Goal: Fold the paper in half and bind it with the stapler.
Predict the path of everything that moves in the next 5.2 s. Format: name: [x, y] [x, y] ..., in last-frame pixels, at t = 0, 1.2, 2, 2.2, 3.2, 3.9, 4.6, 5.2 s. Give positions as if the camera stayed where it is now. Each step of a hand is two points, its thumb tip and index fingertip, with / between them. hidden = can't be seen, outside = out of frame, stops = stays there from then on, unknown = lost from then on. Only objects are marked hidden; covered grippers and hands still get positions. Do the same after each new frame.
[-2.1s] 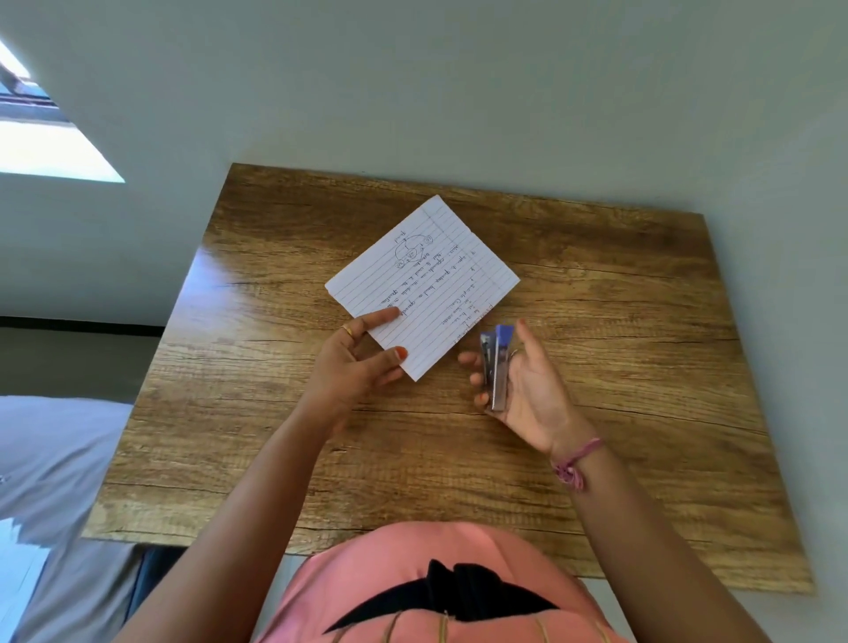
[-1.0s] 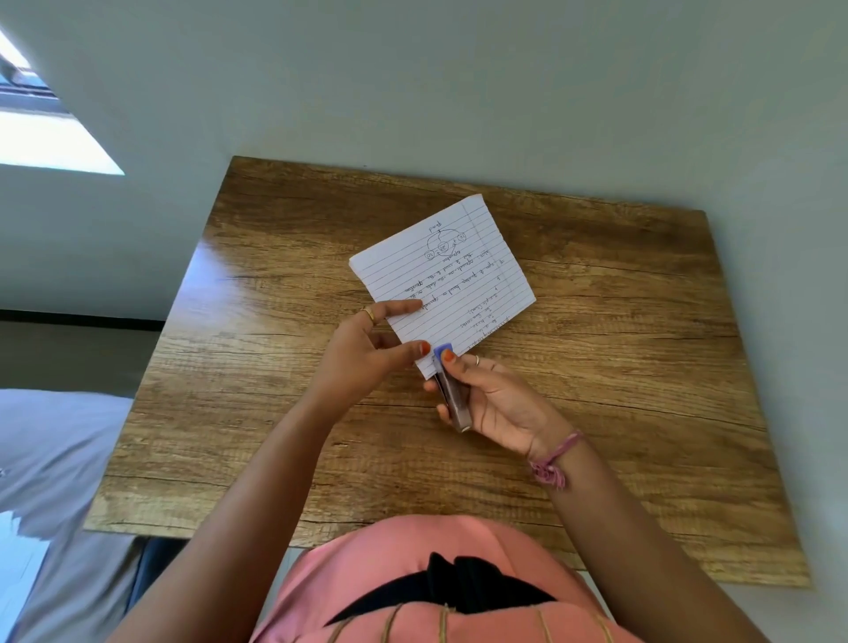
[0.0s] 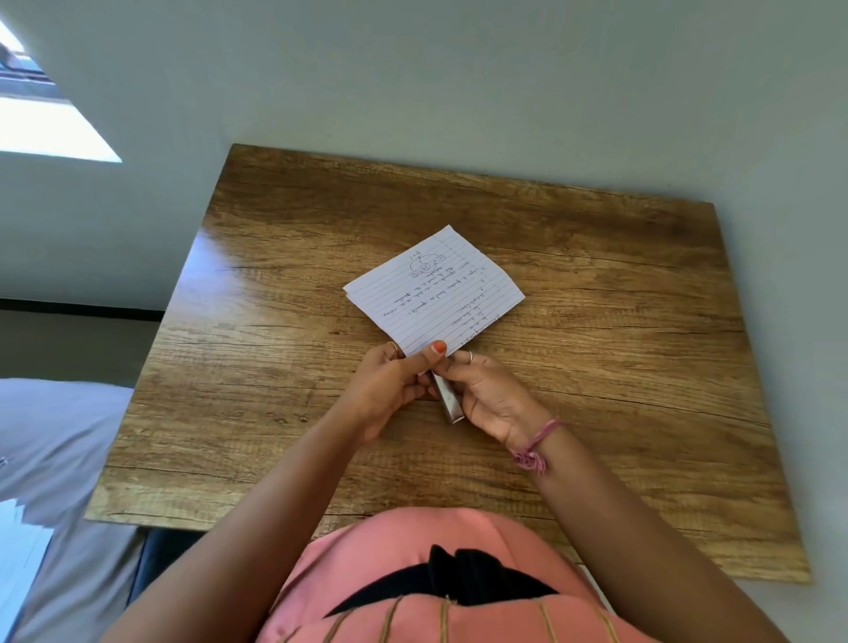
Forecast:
lined paper with handwriting: [436, 292] [437, 280] [432, 290] [429, 290] [412, 286] [417, 261] [403, 318] [418, 342]
small metal stapler with blue tips: [445, 386] [461, 368] [448, 378] [448, 379] [451, 381] [476, 373] stops
left hand: [443, 349]/[448, 352] [403, 336]/[407, 299] [435, 329]/[422, 283] [433, 328]/[420, 286] [388, 322]/[383, 272] [398, 323]/[389, 261] [372, 311]/[378, 300] [349, 310]/[364, 306]
right hand: [428, 359]/[420, 353] [451, 341]/[434, 340] [434, 347]/[430, 346] [428, 347]/[428, 344] [430, 368]/[425, 351] [462, 326]/[461, 304] [462, 324]/[456, 307] [485, 318]/[473, 308]

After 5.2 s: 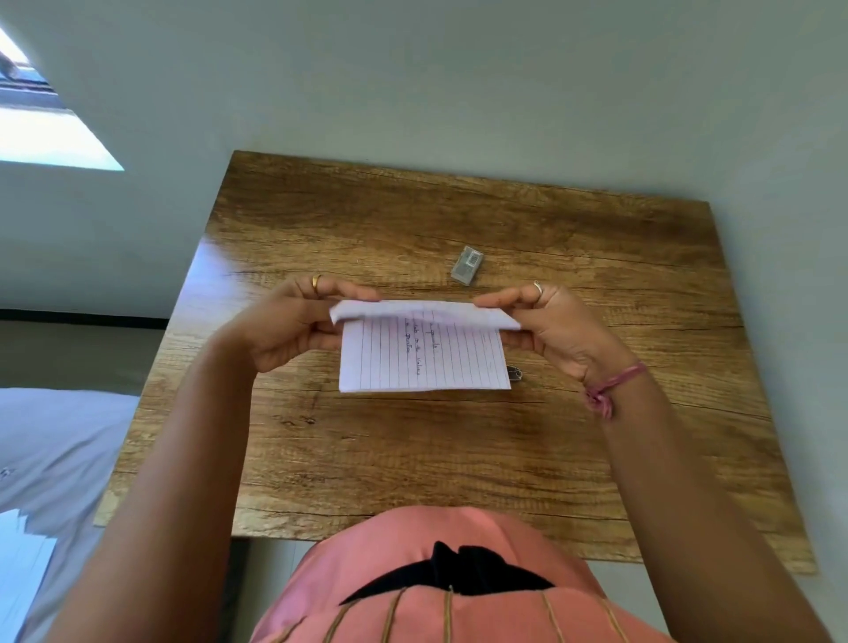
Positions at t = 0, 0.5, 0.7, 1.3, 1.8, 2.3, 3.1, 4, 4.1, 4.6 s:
lined paper with handwriting: [424, 342] [416, 339] [418, 291] [432, 258] [428, 262] [446, 265] [471, 249] [456, 248] [452, 248] [429, 247]
left hand: [355, 312]/[371, 308] [346, 300]/[363, 301] [336, 273]/[369, 268] [431, 308]/[442, 302] [433, 315]/[431, 312] [411, 314]/[415, 307] [430, 288]/[421, 302] [414, 298]/[419, 309] [408, 297]/[402, 284] [395, 306]/[394, 274]
right hand: [489, 318]/[478, 308] [489, 314]/[482, 319] [498, 291]/[487, 293] [496, 289]/[482, 277] [489, 299]/[473, 287] [488, 306]/[488, 284] [461, 310]/[458, 298] [513, 260]/[511, 255] [511, 259]/[508, 254] [466, 369]/[470, 333]

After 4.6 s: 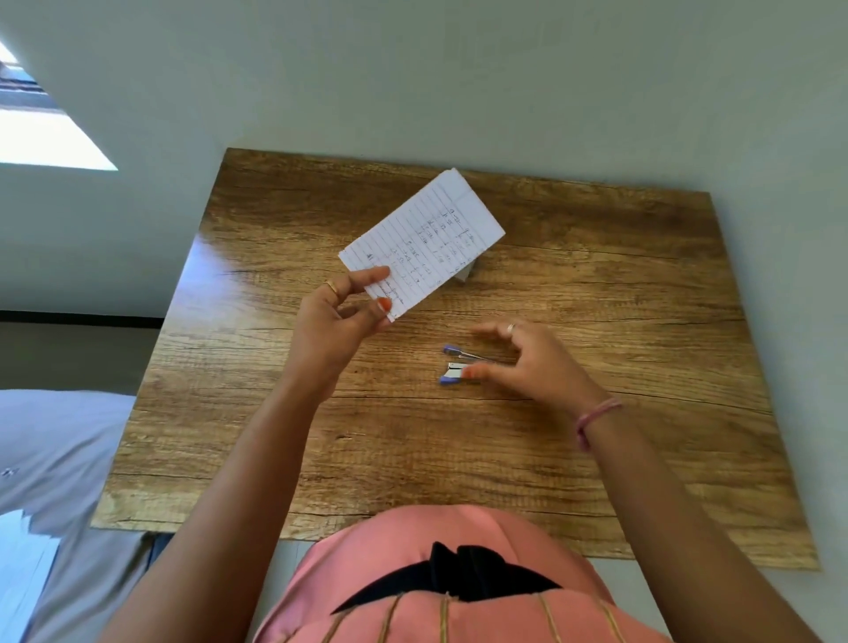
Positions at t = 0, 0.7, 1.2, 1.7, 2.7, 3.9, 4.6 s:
lined paper with handwriting: [423, 244] [454, 251] [458, 267] [456, 258] [446, 265] [438, 261] [426, 260]
small metal stapler with blue tips: [468, 367] [472, 337] [469, 345] [459, 344] [464, 336] [462, 335] [461, 330]
left hand: [389, 304]/[388, 272] [422, 314]/[420, 278] [428, 323]/[429, 285] [463, 320]/[428, 249] [413, 301]/[420, 268] [452, 299]/[429, 259] [385, 287]/[400, 260]
right hand: [462, 367]/[466, 330] [472, 317]/[447, 313] [460, 311]/[439, 319] [447, 313]/[431, 315] [461, 302]/[438, 305] [449, 297]/[434, 305] [452, 301]/[438, 301]

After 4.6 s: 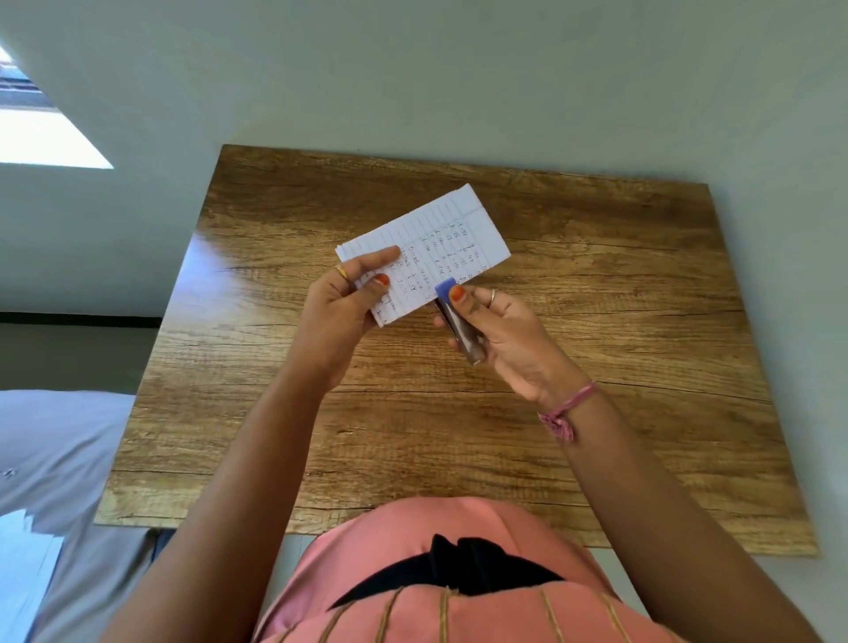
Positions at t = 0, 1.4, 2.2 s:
lined paper with handwriting: [424, 253] [373, 271] [398, 258]
small metal stapler with blue tips: [460, 322] [479, 328] [522, 281]
left hand: [383, 280]/[399, 254] [380, 311]/[343, 276] [395, 299]/[375, 265]
right hand: [450, 294]/[437, 294] [463, 337]/[476, 303] [504, 269]/[530, 265]

